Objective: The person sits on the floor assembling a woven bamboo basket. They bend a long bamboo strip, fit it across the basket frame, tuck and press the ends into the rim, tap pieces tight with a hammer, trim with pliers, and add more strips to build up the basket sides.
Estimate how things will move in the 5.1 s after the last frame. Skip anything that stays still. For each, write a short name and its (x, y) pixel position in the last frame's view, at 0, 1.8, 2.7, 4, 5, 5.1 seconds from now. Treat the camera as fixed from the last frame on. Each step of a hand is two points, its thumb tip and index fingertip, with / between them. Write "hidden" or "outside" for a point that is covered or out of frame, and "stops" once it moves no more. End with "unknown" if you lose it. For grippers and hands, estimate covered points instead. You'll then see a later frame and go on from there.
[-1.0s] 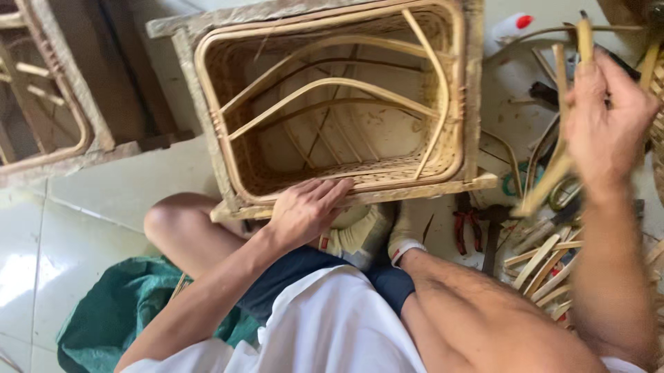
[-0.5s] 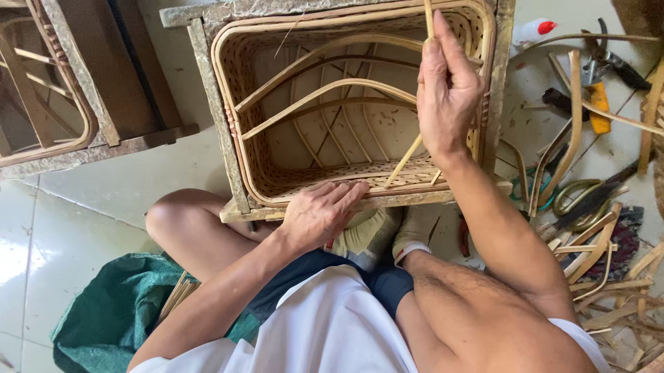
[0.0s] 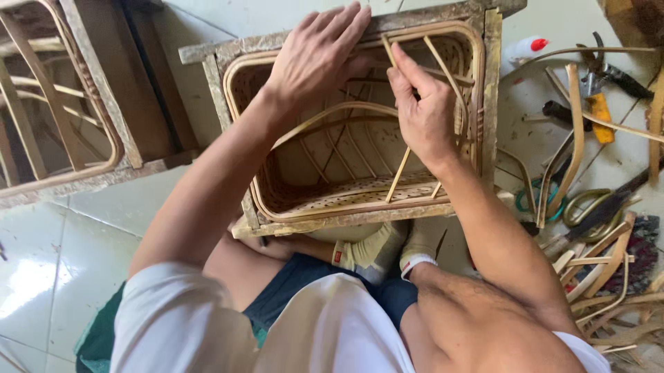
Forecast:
thin bent bamboo strip: (414, 119) (430, 114) stops
left hand: (366, 53)/outside (336, 234)/(337, 198) (349, 238)/(348, 203) (317, 245)/(322, 219) (328, 241)/(323, 207) (321, 235)/(312, 204)

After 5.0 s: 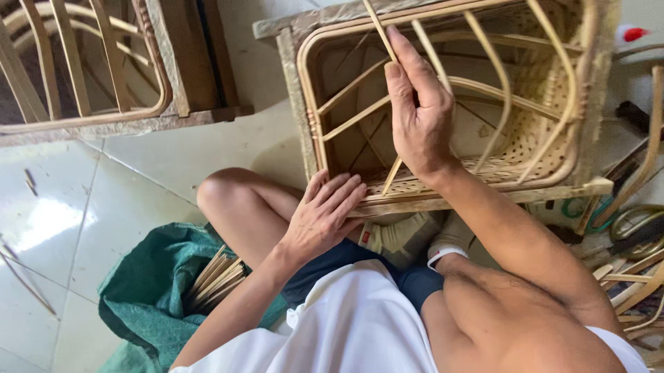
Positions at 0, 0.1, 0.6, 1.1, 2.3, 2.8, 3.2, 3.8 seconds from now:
thin bent bamboo strip: (405, 93) (402, 98) (405, 105) (391, 121) (396, 114) stops
tan bent bamboo strip: hidden hidden hidden hidden hidden (387, 99) (380, 108) (385, 115)
left hand: (359, 221)/(361, 185) (355, 214)/(353, 181) (342, 31)/outside (316, 52)/(352, 21) (355, 215)/(355, 188) (326, 186)/(305, 149) (328, 46)/(312, 7) (337, 34)/outside
right hand: (395, 71)/(400, 39) (389, 79)/(393, 45) (385, 76)/(389, 43) (367, 78)/(368, 43) outside (382, 58)/(384, 24) (366, 71)/(367, 37) (362, 63)/(368, 25)

